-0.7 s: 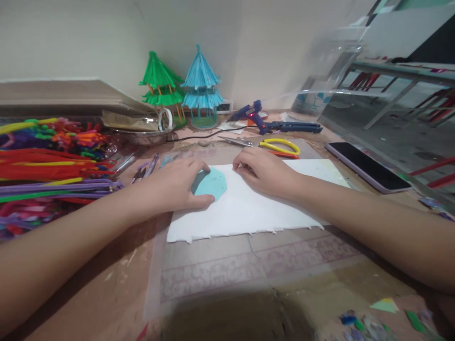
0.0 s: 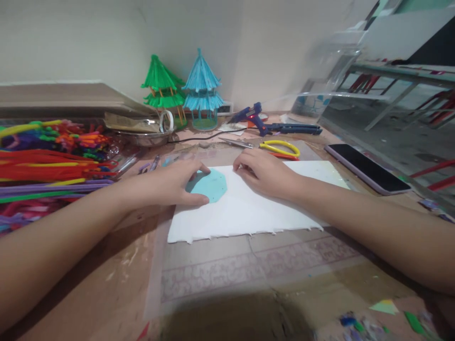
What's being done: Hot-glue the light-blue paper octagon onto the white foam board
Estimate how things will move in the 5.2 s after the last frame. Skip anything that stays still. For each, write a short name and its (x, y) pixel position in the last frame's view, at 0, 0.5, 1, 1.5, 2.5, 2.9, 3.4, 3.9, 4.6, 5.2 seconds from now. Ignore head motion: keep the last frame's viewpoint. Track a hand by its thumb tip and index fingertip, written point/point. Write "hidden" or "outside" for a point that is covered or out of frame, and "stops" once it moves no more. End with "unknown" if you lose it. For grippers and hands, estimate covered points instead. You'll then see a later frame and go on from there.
light-blue paper octagon: (210, 187) (210, 187) (210, 187) (210, 187) (200, 204) stops
white foam board: (255, 202) (255, 202) (255, 202) (255, 202) (249, 214) (248, 213) (253, 214) stops
left hand: (206, 200)/(207, 173) (200, 193)/(205, 169) (206, 182)/(211, 168) (198, 185)/(220, 181) (203, 206)/(211, 184) (203, 183)/(210, 182) (205, 171)/(210, 166) (206, 187)/(219, 187) (206, 188)/(221, 186) (206, 189)/(217, 190)
right hand: (239, 169)/(234, 173) (239, 168)/(234, 174) (239, 168)/(234, 174) (238, 168)/(232, 173) (236, 182)/(236, 177) (235, 178)/(236, 178) (236, 175)/(236, 177) (237, 174)/(236, 175) (237, 174)/(236, 176) (258, 163)/(256, 164)

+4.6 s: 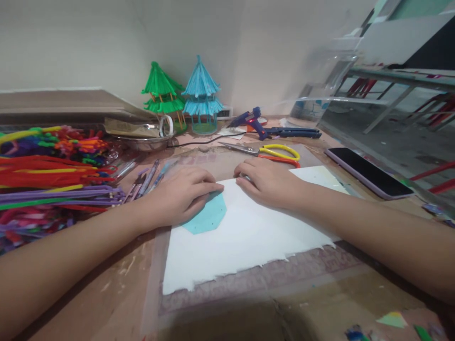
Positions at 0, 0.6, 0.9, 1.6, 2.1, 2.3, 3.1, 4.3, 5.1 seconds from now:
dark blue hot glue gun: (250, 117) (250, 117) (250, 117) (252, 106) (254, 90) (232, 101) (204, 153) (189, 175) (186, 186)
light-blue paper octagon: (206, 212) (206, 212) (206, 212) (197, 220) (193, 223) (192, 221) (180, 213) (189, 212) (189, 217)
white foam board: (255, 221) (255, 221) (255, 221) (255, 221) (255, 221) (253, 225) (243, 226) (247, 229) (256, 228)
left hand: (207, 195)/(222, 192) (207, 195)/(217, 196) (212, 199)/(214, 190) (200, 217)/(201, 200) (188, 225)/(196, 195) (185, 207)/(194, 190) (160, 237)/(185, 233) (156, 225)/(174, 220) (165, 235)/(185, 227)
right hand: (238, 179)/(236, 181) (259, 169)/(257, 169) (265, 134)/(268, 129) unknown

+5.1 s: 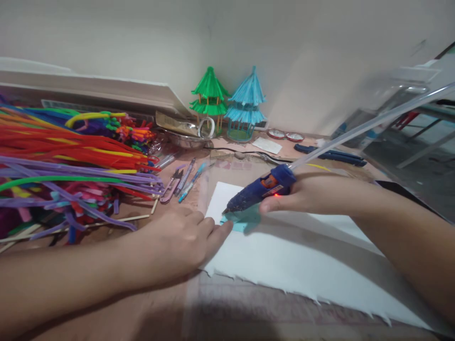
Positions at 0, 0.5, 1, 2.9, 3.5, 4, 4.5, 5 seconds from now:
dark blue hot glue gun: (264, 189) (275, 185) hidden (273, 183) (276, 177) (281, 172) (285, 167) (287, 165)
right hand: (253, 208)/(249, 203) (259, 204)/(259, 198) unknown

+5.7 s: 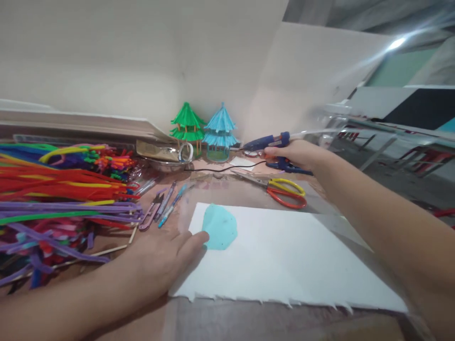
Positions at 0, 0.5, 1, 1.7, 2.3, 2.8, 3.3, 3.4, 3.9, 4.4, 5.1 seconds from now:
dark blue hot glue gun: (271, 143) (255, 153) (258, 154) stops
light-blue paper octagon: (220, 227) (231, 220) (231, 220) (233, 225) (234, 224) (231, 226) (241, 222) stops
white foam board: (279, 254) (272, 241) (296, 245) (289, 251) stops
left hand: (184, 248)/(200, 241) (210, 239)/(206, 236) (239, 249)/(236, 228) (229, 250)/(230, 212) (230, 249)/(229, 214) (231, 249)/(230, 213) (232, 249)/(227, 214) (232, 248)/(227, 212) (256, 225)/(253, 217) (254, 205)/(244, 210) (260, 251)/(266, 261)
right hand: (260, 154)/(262, 155) (249, 163)/(254, 162) (267, 167)/(272, 171) (238, 224)/(223, 217) (237, 229)/(223, 222) (235, 236)/(218, 228) (244, 215)/(230, 220) (257, 195)/(242, 207) (270, 181)/(248, 189) (269, 185)/(250, 190) (255, 190)/(249, 194)

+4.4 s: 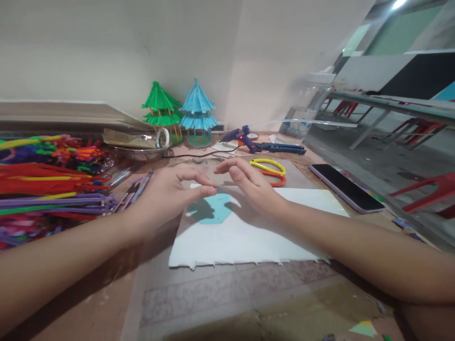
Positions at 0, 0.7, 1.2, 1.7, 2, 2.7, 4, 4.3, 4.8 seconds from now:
left hand: (217, 188)/(211, 194) (208, 233)/(217, 242) (207, 220)/(218, 214) (210, 225)/(224, 226) (210, 225)/(221, 228) (199, 207)/(193, 204) (201, 207)/(201, 192) (202, 208)/(205, 192) (200, 206)/(206, 199)
right hand: (227, 166)/(217, 173) (220, 173)/(219, 178) (220, 175)/(219, 181) (221, 177)/(219, 181) (220, 178)/(219, 181) (220, 181)/(217, 185) (218, 190)/(206, 182) (217, 189)/(207, 184) (236, 165)/(233, 165)

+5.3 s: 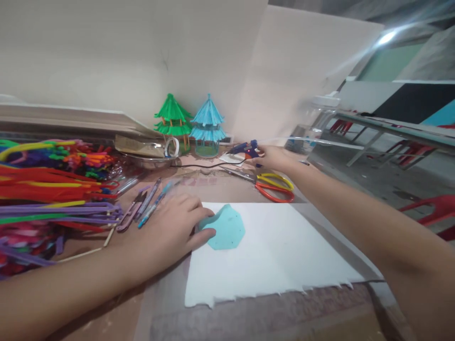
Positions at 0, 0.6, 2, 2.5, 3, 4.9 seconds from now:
dark blue hot glue gun: (247, 150) (260, 136) (241, 197) (242, 197) (243, 196) (249, 190)
light-blue paper octagon: (225, 228) (228, 232) stops
left hand: (212, 228)/(211, 220) (189, 241)/(211, 235) (189, 249)/(217, 237) (188, 248)/(215, 238) (187, 247)/(219, 235) (189, 249)/(216, 240)
right hand: (250, 162)/(253, 154) (249, 149)/(253, 153) (225, 215)/(238, 210) (225, 215)/(237, 209) (227, 214)/(238, 209) (237, 206)/(243, 200)

